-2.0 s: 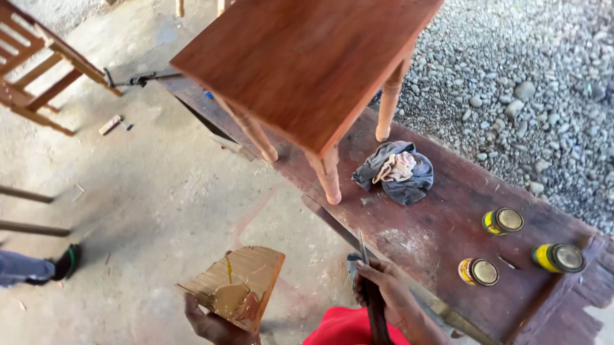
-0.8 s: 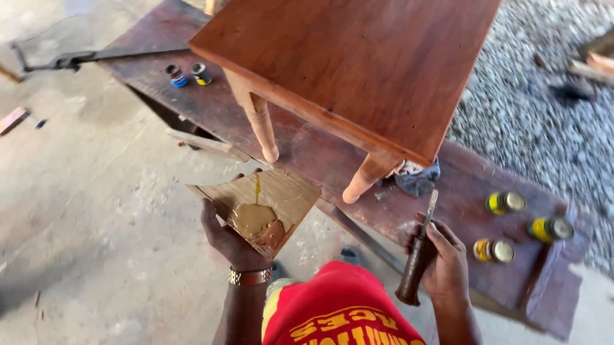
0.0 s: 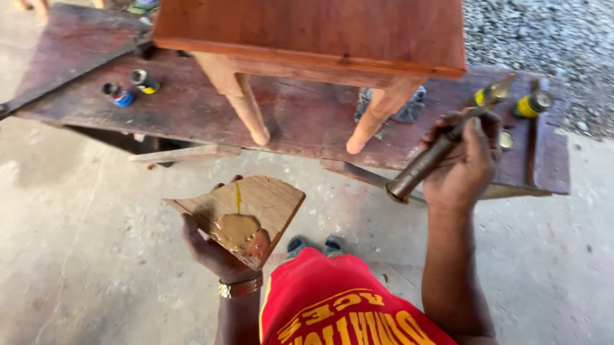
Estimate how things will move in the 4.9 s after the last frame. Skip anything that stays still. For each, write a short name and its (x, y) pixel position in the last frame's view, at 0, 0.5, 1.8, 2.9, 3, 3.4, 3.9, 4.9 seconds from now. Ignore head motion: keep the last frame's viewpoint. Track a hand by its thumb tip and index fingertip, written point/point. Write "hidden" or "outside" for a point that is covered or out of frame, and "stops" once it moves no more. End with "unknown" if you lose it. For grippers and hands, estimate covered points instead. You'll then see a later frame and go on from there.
small wooden table with turned legs: (312, 48) (312, 48) (312, 48) outside outside (324, 17) (326, 59) (334, 55)
plywood scrap with wood filler: (242, 216) (244, 217) (216, 144) (191, 85) stops
chisel with dark handle: (441, 146) (412, 180) (468, 190) (426, 151) (432, 146) (417, 146) (422, 162) (465, 177)
left hand: (183, 217)/(215, 182) (186, 221)/(220, 187) (196, 154)/(205, 149) (250, 77)/(242, 64) (234, 55)/(232, 42) (242, 39)/(252, 49) (262, 83)/(267, 92) (204, 171)/(214, 174)
right hand: (474, 123)/(469, 113) (442, 146)/(420, 142) (526, 176)/(488, 154) (475, 122)/(453, 130) (488, 111)/(459, 126) (460, 109)/(436, 118) (452, 126)/(433, 134) (507, 154)/(478, 154)

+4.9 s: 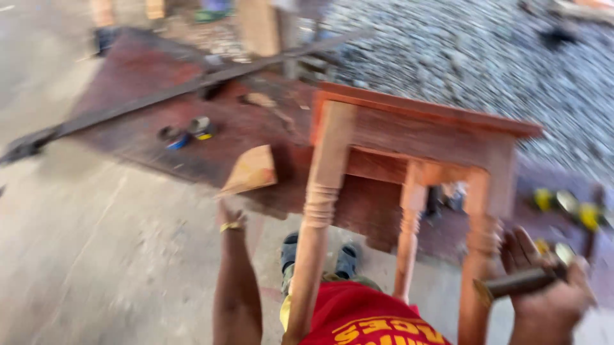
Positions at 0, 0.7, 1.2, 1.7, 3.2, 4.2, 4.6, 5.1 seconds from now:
plywood scrap with wood filler: (251, 172) (297, 158) (297, 152) (446, 61) (486, 156) (432, 182) (427, 186) (428, 185)
chisel with dark handle: (532, 280) (572, 319) (551, 317) (537, 291) (523, 264) (529, 272) stops
left hand: (218, 199)/(226, 200) (219, 184)/(221, 188) (192, 183)/(203, 179) (207, 126)/(225, 123) (389, 162)/(399, 166) (389, 171)/(400, 157) stops
right hand: (585, 266)/(555, 263) outside/(607, 298) outside/(581, 287) (592, 275)/(557, 244) (505, 263)/(514, 247) (511, 264)/(509, 246) (510, 266)/(503, 240) (501, 265)/(497, 242)

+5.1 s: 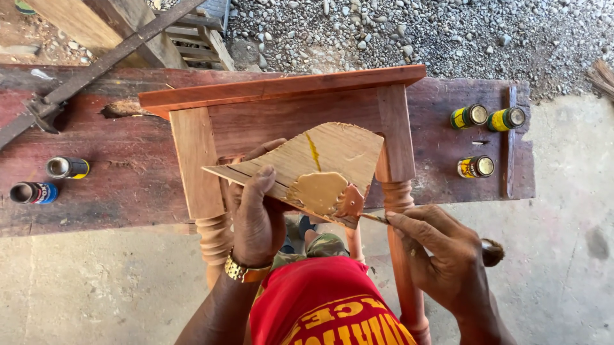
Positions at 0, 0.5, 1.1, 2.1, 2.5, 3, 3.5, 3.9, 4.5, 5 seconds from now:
plywood scrap with wood filler: (313, 172) (272, 166) (265, 166) (262, 164) (265, 166) (254, 164) (254, 162) (251, 164) (256, 165) (260, 167)
chisel with dark handle: (422, 233) (452, 154) (445, 145) (440, 148) (425, 144) (440, 151) (436, 141) stops
left hand: (268, 173)/(278, 145) (215, 193)/(217, 158) (204, 195)/(209, 158) (199, 195)/(214, 156) (202, 194)/(214, 160) (190, 198)/(205, 172) (190, 195)/(206, 163) (188, 197)/(203, 167) (194, 196)/(211, 163) (198, 197)/(209, 157)
right hand: (403, 230)/(393, 212) (436, 150)/(433, 139) (432, 142)/(428, 129) (432, 142)/(430, 130) (423, 147)/(424, 150) (437, 147)/(433, 143) (438, 140)/(430, 136) (444, 145)/(432, 140) (440, 143)/(432, 139) (442, 139)/(430, 135)

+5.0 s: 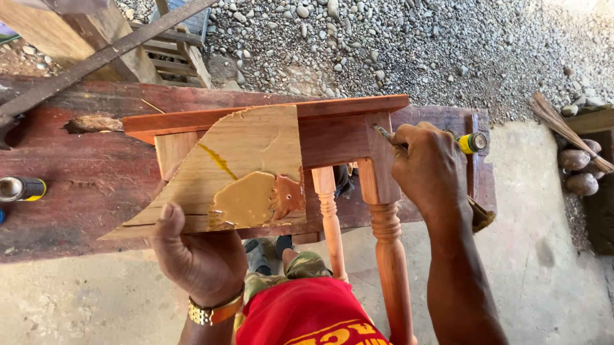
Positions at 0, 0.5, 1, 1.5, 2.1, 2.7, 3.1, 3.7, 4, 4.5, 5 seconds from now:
plywood scrap with wood filler: (233, 176) (235, 168) (255, 160) (258, 163) (261, 166) (248, 162) (243, 168) stops
chisel with dark handle: (401, 147) (400, 174) (328, 191) (358, 202) (383, 215) (413, 197) (414, 169) (412, 172) (404, 173) (401, 172) (395, 168)
left hand: (165, 210)/(176, 167) (172, 197)/(180, 159) (193, 171)/(215, 144) (198, 171)/(220, 143) (203, 174)/(218, 140) (185, 183)/(197, 146) (176, 190)/(188, 153) (175, 194)/(188, 156) (176, 194)/(190, 157) (177, 195)/(191, 154) (177, 194)/(194, 153)
right hand: (405, 148)/(394, 144) (390, 175)/(388, 162) (333, 197)/(330, 190) (367, 202)/(355, 190) (372, 212)/(352, 193) (391, 188)/(385, 179) (398, 164)/(394, 152) (398, 163)/(394, 150) (399, 170)/(390, 155) (404, 172)/(393, 162) (400, 171)/(392, 165)

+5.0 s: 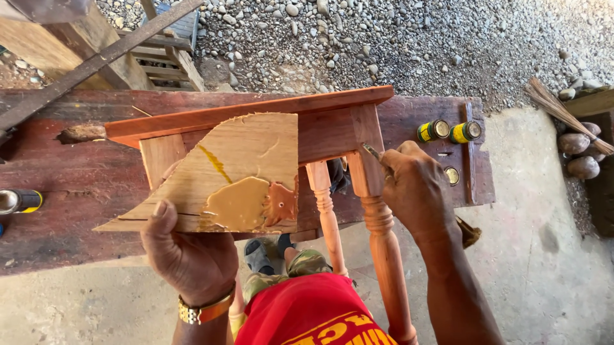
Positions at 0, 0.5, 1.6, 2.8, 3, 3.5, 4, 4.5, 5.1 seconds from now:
chisel with dark handle: (388, 167) (390, 164) (395, 168) (391, 169) (395, 167) (394, 172) (452, 144) (458, 148) (445, 149)
right hand: (392, 169)/(384, 164) (393, 164)/(384, 160) (395, 167)/(384, 157) (391, 169)/(387, 166) (390, 166)/(385, 159) (390, 167)/(385, 165) (397, 145)/(382, 141) (402, 149)/(386, 143) (397, 145)/(383, 139)

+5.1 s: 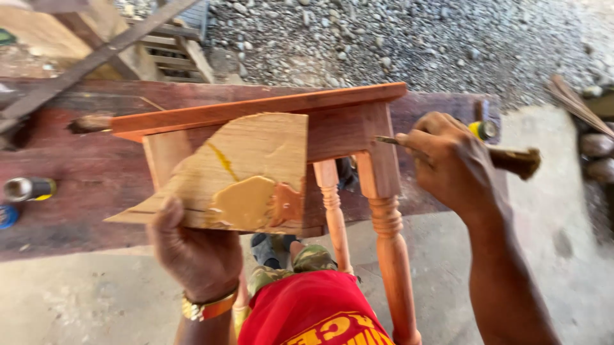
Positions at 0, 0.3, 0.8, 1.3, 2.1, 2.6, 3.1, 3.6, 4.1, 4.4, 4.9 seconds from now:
plywood scrap with wood filler: (238, 178) (243, 174) (252, 176) (246, 172) (61, 268) outside outside outside outside (87, 196) (100, 194)
chisel with dark handle: (470, 154) (348, 198) (355, 209) (416, 163) (452, 215) (425, 267) (390, 274) (329, 315) (249, 255) (255, 295) (203, 304)
left hand: (169, 202)/(186, 161) (176, 194)/(194, 158) (185, 191)/(197, 156) (175, 192)/(194, 153) outside outside outside outside outside outside/(35, 168) outside/(66, 153)
right hand: (418, 148)/(403, 142) (350, 201)/(342, 198) (355, 212)/(345, 201) (396, 160)/(390, 149) (440, 187)/(444, 175) (406, 240)/(402, 224) (377, 251)/(373, 236) (320, 275)/(323, 262) (243, 245)/(240, 233) (240, 285)/(241, 266) (179, 288)/(174, 261)

